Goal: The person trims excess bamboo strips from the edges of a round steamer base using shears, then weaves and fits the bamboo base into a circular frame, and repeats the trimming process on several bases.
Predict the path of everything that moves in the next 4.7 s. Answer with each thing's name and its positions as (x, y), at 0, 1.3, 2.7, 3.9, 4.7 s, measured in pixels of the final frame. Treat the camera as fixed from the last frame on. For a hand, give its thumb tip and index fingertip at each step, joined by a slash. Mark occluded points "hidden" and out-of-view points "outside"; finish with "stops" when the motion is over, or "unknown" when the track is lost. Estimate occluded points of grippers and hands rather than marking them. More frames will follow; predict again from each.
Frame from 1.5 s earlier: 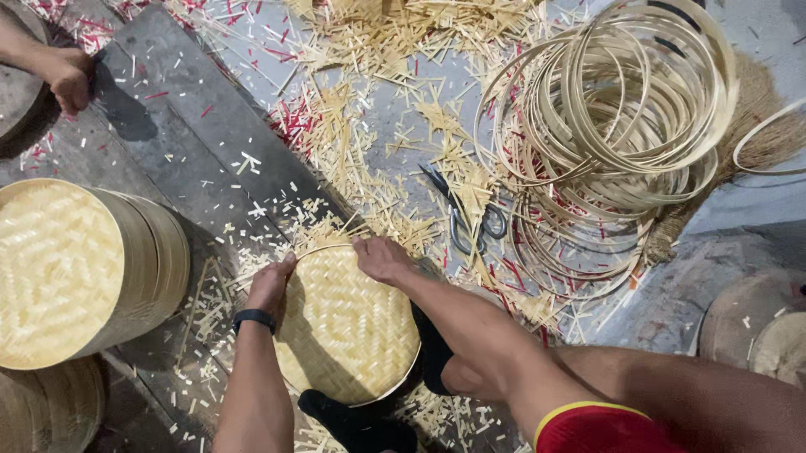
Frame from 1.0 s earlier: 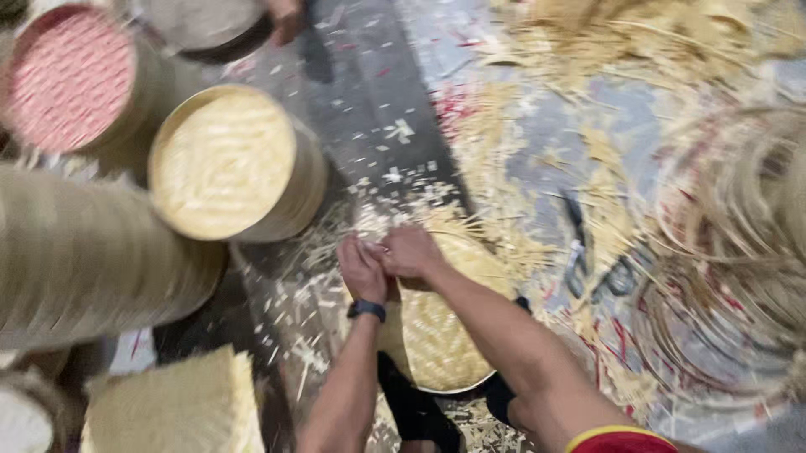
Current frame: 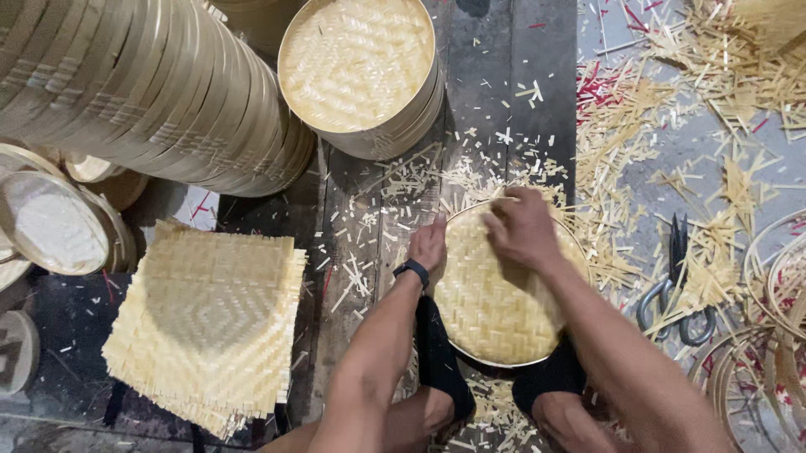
round woven bamboo steamer base: (506, 284) (505, 286) (526, 316) stops
large metal shears: (676, 284) (676, 284) (676, 284) (619, 339) (619, 325)
left hand: (440, 216)/(439, 235) (422, 257)/(421, 258) (566, 305)/(510, 264) (548, 339)/(502, 270) (546, 341)/(503, 269)
right hand: (485, 220)/(494, 207) (583, 333)/(593, 323) (646, 330)/(694, 322) (620, 367)/(641, 364) (625, 357)/(652, 340)

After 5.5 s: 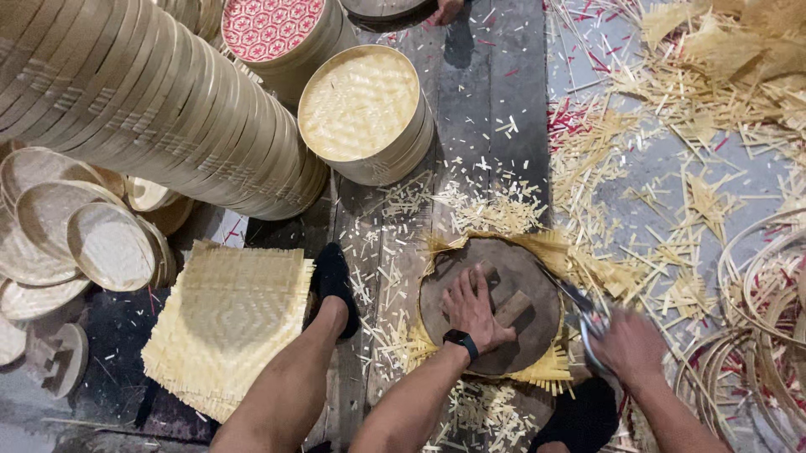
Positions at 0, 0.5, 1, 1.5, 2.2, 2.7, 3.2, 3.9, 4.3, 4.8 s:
round woven bamboo steamer base: (492, 306) (491, 313) (490, 317) stops
dark round wooden mold: (491, 306) (490, 313) (490, 317) stops
large metal shears: (588, 311) (575, 306) (557, 288) (560, 292) (585, 310) (589, 309) (588, 307) (559, 282) (563, 288) (555, 279)
left hand: (513, 333)/(474, 263) (503, 346)/(480, 270) (492, 358)/(494, 276) (513, 285)/(445, 285) (532, 312)/(487, 281) (531, 321)/(475, 277) (528, 331)/(483, 277) (528, 333)/(499, 279) (517, 346)/(510, 289) (508, 355)/(518, 302)
right hand: (578, 319)/(612, 323) (573, 309)/(605, 310) (572, 307)/(600, 297) (593, 312)/(607, 302) (610, 326)/(615, 316) (608, 337)/(618, 319) (601, 324)/(617, 315) (575, 304)/(597, 297) (578, 314)/(598, 304) (580, 308)/(595, 299)

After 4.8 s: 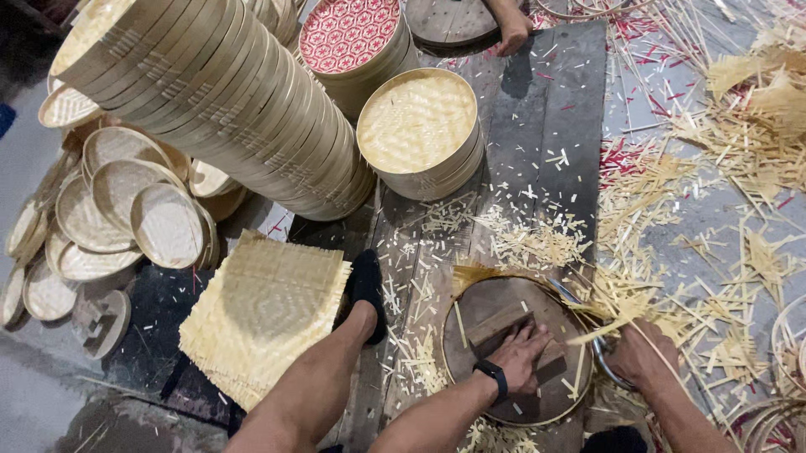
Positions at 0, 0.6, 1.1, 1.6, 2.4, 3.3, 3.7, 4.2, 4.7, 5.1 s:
round woven bamboo steamer base: (516, 351) (511, 345) (510, 345) (506, 339) (507, 344) (498, 345) (504, 346) (502, 368) (492, 361) (488, 360)
dark round wooden mold: (516, 351) (511, 345) (510, 345) (506, 339) (508, 344) (499, 344) (504, 346) (501, 368) (491, 361) (484, 359)
large metal shears: (588, 317) (610, 323) (597, 331) (599, 332) (580, 319) (573, 321) (654, 310) (692, 350) stops
left hand: (532, 388)/(547, 335) (508, 383)/(545, 359) (516, 379)/(540, 358) (543, 330)/(477, 307) (548, 365)/(495, 304) (532, 391)/(507, 312) (523, 386)/(514, 316) (533, 307)/(530, 300) (533, 310)/(529, 300) (447, 300)/(445, 303)
right hand: (613, 350)/(629, 343) (623, 351)/(637, 348) (632, 353)/(637, 353) (607, 350)/(626, 349) (605, 338)/(618, 339) (586, 342)/(608, 330) (649, 336)/(666, 342) (561, 376)/(572, 376) (555, 375)/(561, 381) (560, 379)/(568, 387)

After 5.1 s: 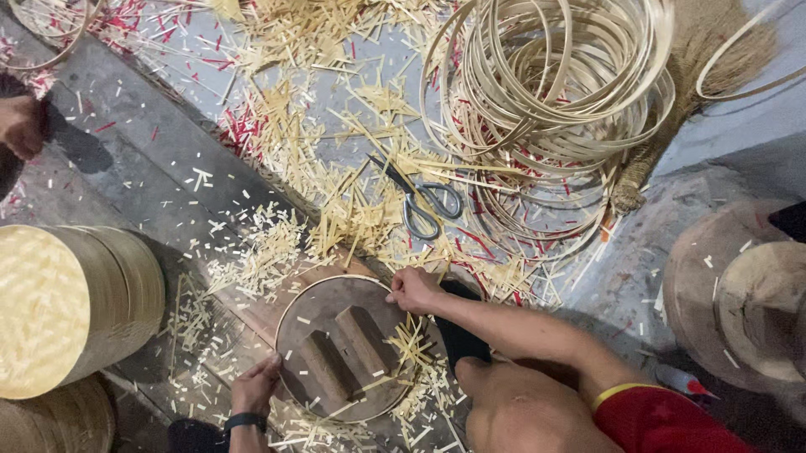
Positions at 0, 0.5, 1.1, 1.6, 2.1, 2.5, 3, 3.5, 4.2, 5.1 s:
round woven bamboo steamer base: (346, 349) (345, 344) (333, 318) (339, 311) (279, 338) (249, 350) (274, 322) (295, 323) (8, 307) outside
dark round wooden mold: (346, 349) (345, 344) (333, 316) (342, 308) (346, 302) (377, 303) (347, 302) (334, 312) stops
left hand: (275, 353)/(279, 354) (295, 382)/(297, 392) (346, 374)/(350, 371) (337, 369)/(337, 367) (308, 370)/(280, 343) (222, 389)/(223, 362) (173, 379)/(191, 370) (354, 305)/(328, 296) (117, 349)/(125, 337) outside/(95, 440)
right hand: (388, 299)/(398, 296) (396, 302)/(405, 299) (388, 281)/(400, 282) (403, 269)/(412, 270) (338, 287)/(333, 283) (397, 264)/(380, 267) (399, 267)/(377, 281) (416, 298)/(417, 294) (420, 298)/(424, 295) (421, 289)/(425, 284)

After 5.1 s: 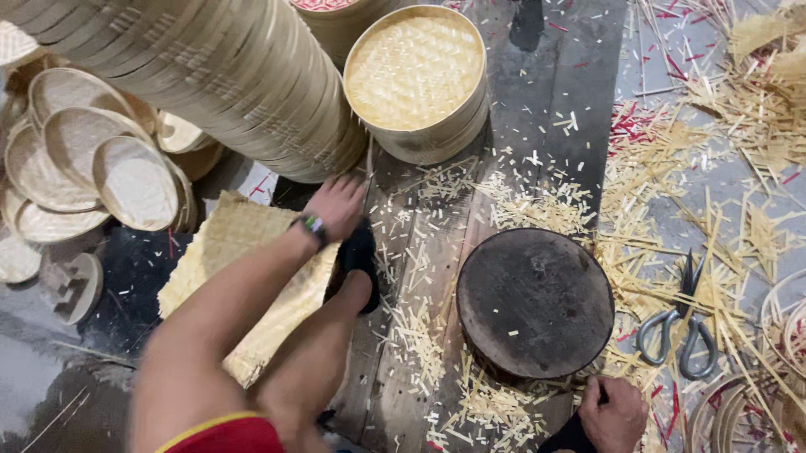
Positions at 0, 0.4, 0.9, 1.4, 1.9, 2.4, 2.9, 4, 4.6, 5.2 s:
square woven bamboo mat: (246, 279) (246, 279) (248, 282) (235, 265) (199, 274) (478, 261) (533, 309) (540, 310) (496, 310) (483, 296)
left hand: (358, 218)/(360, 180) (314, 317)/(292, 302) (302, 305)/(264, 277) (262, 302)/(261, 297) (222, 288)/(233, 272) (433, 334)/(462, 310) (464, 299)/(435, 282) (474, 331)/(467, 322) (438, 306)/(420, 290) (430, 293)/(409, 271)
right hand: (590, 380)/(597, 383) (590, 384)/(597, 387) (595, 381)/(602, 384) (595, 379)/(602, 382) (595, 379)/(602, 379) (610, 368)/(608, 378) (597, 352)/(600, 346) (512, 357)/(525, 320) outside outside

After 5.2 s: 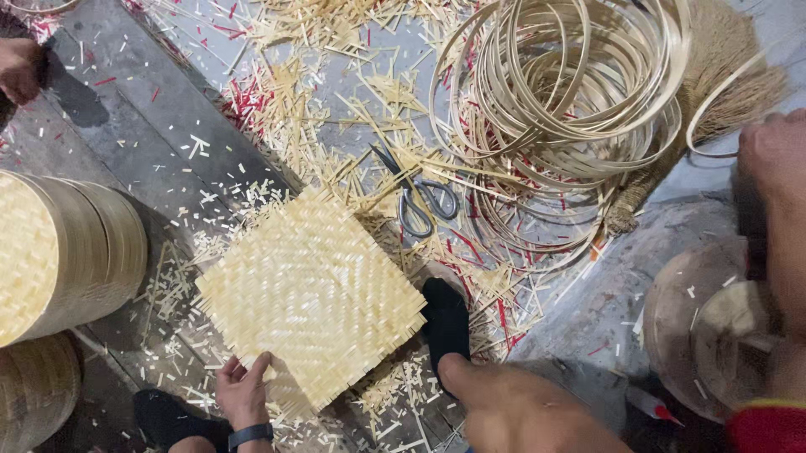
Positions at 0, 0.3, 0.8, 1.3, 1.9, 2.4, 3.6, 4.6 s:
thin bamboo hoop: (759, 101) (636, 140) (283, 251) (306, 330) (301, 313) (271, 283) (327, 293) (332, 294)
left hand: (265, 354)/(235, 358) (246, 330)/(179, 342) (156, 338)/(186, 333) (165, 364)/(193, 382) (156, 351)/(185, 369) (167, 353)/(198, 349) (264, 342)/(255, 338) (273, 342)/(265, 341)
right hand: (747, 146)/(758, 139) (721, 95)/(720, 98) (364, 141)/(375, 174) (298, 209)/(330, 229) (327, 199)/(349, 225) (346, 206)/(343, 217) (376, 244)/(380, 239) (381, 243)/(385, 237)

